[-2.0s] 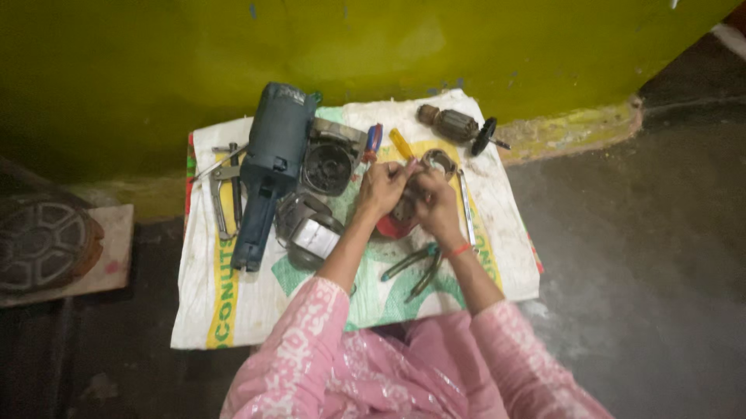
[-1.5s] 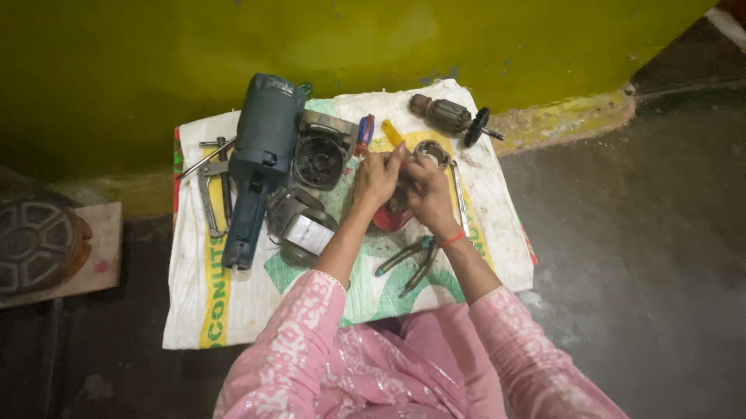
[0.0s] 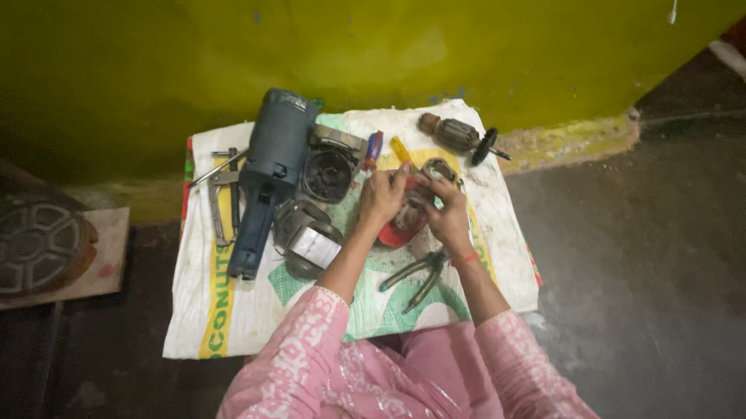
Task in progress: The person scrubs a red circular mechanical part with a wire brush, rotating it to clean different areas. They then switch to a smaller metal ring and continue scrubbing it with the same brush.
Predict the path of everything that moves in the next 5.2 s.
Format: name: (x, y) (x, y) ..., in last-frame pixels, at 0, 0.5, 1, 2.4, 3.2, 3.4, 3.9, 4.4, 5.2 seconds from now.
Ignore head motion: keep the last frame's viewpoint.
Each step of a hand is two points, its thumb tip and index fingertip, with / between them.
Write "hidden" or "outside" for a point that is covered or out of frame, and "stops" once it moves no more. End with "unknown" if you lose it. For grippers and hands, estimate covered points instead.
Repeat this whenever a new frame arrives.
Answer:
red circular metal housing: (403, 218) (399, 217) (393, 218) (386, 180) stops
small dark scrubbing brush: (424, 197) (419, 195) (463, 200) (457, 200) (475, 196) (478, 197) (459, 194) (446, 195) (420, 216)
small metal ring: (439, 172) (439, 172) (439, 172) (439, 172) (456, 175) (460, 175) (401, 234) (400, 229) (397, 222)
left hand: (408, 167)/(403, 187) (402, 169)/(406, 180) (386, 201)/(379, 193) (401, 160)/(396, 148) (450, 181)/(446, 180) (456, 179)/(453, 173) (416, 218)/(408, 228) (430, 250)/(392, 217) (407, 228)/(399, 204)
right hand: (417, 203)/(419, 184) (413, 202)/(415, 186) (458, 190)/(461, 197) (451, 195)/(457, 202) (480, 190)/(477, 198) (486, 192)/(482, 198) (461, 188)/(461, 193) (441, 194)/(451, 186) (404, 218)/(410, 219)

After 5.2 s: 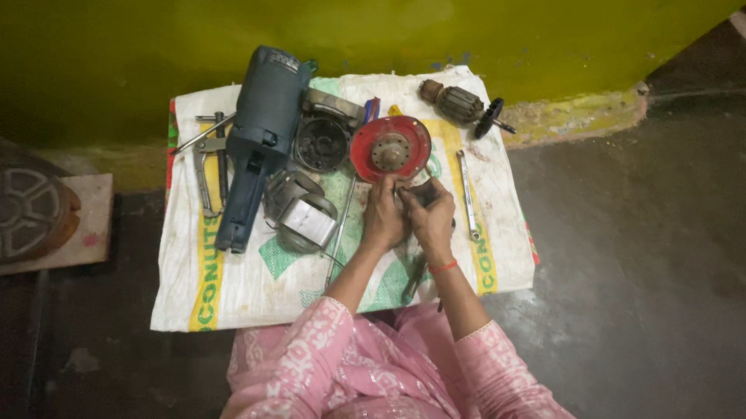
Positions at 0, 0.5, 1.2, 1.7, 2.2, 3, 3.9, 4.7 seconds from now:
small dark scrubbing brush: (422, 194) (420, 203) (417, 210) (419, 201) (419, 197) (415, 195) stops
left hand: (409, 206)/(401, 182) (411, 206)/(400, 181) (398, 198)/(395, 179) (404, 199)/(400, 185) (415, 223)/(405, 182) (398, 207)/(394, 195) (398, 208)/(394, 200) (398, 208)/(399, 200)

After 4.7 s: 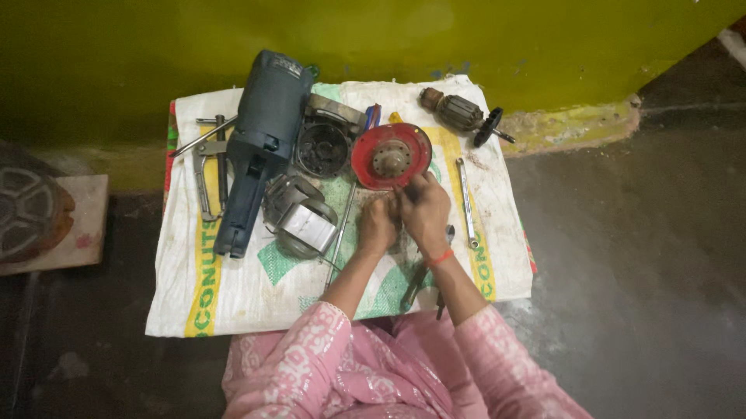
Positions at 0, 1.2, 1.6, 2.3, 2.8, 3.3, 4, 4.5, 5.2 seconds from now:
small dark scrubbing brush: (411, 193) (420, 210) (416, 198) (420, 209) (409, 188) (420, 205) (420, 212) (417, 199) (452, 193)
left hand: (396, 206)/(397, 198) (399, 211)/(395, 198) (396, 203)/(396, 200) (395, 208)/(395, 197) (396, 205)/(394, 197) (397, 211)/(394, 195) (398, 211)/(395, 199) (398, 208)/(391, 204) (424, 220)/(404, 188)
right hand: (400, 191)/(410, 191) (401, 192)/(413, 196) (402, 194)/(413, 194) (399, 192)/(409, 191) (399, 190)/(411, 188) (402, 191)/(412, 192) (400, 194)/(412, 197) (402, 194)/(413, 195) (439, 185)/(441, 192)

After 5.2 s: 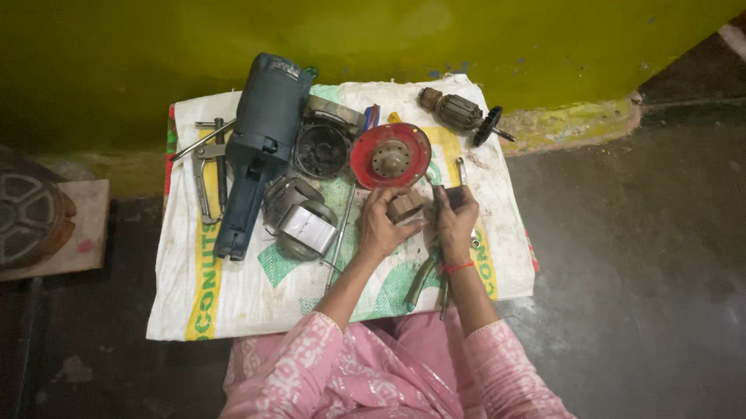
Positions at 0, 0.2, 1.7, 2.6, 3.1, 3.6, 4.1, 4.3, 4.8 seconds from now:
small dark scrubbing brush: (452, 197) (446, 197) (441, 194) (408, 214) (409, 206) (411, 200) (407, 217) (414, 187) (418, 193)
left hand: (425, 224)/(404, 192) (426, 219)/(403, 191) (426, 229)/(400, 195) (396, 201)/(391, 197) (398, 203)/(395, 200) stops
right hand: (440, 189)/(442, 196) (434, 189)/(438, 196) (432, 188)/(433, 192) (399, 200)/(405, 202) (399, 194)/(405, 194) (398, 187)/(407, 189) (397, 200)/(406, 203) (400, 180)/(410, 180) (404, 180)/(412, 183)

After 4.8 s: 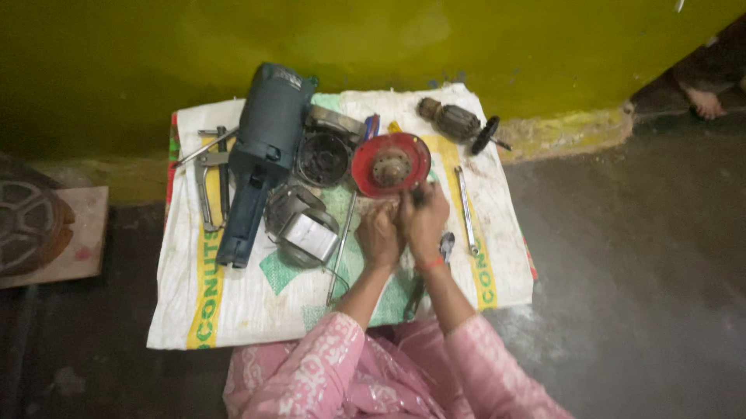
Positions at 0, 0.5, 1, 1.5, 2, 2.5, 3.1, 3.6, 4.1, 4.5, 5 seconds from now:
small dark scrubbing brush: (417, 196) (435, 203) (420, 190) (399, 199) hidden hidden hidden hidden (394, 202) (401, 209) (401, 210)
right hand: (404, 183)/(412, 185) (426, 188)/(434, 185) (409, 184)/(417, 187) (397, 196)/(404, 190) (394, 192)/(402, 193) (390, 203)/(401, 182) (390, 210)/(405, 187) (392, 200)/(405, 181) (395, 192)/(395, 190) (398, 205)/(412, 191) (397, 217)/(412, 192)

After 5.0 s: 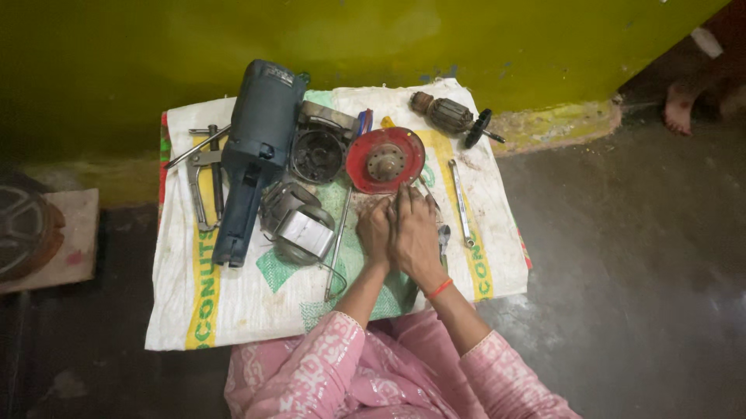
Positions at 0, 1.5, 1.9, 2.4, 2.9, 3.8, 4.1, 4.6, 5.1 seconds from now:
small dark scrubbing brush: (395, 207) (390, 206) (395, 213) (402, 223) (395, 225) hidden hidden hidden hidden
small metal ring: hidden (395, 221) (395, 227) (394, 234) (388, 239) hidden hidden hidden (380, 234)
left hand: (392, 204)/(394, 202) (397, 210)/(392, 202) (403, 229)/(387, 207) (404, 244)/(397, 226) (405, 255)/(402, 236) (401, 252)/(367, 206) (393, 240)/(377, 219) (390, 233)/(380, 208) (396, 240)/(386, 229)
right hand: (392, 214)/(406, 189) (391, 185)/(394, 188) (399, 210)/(406, 188) (404, 217)/(388, 202) (402, 232)/(400, 193) (370, 203)/(381, 199) (368, 193)/(378, 196) (368, 211)/(385, 178) (359, 187)/(375, 184)

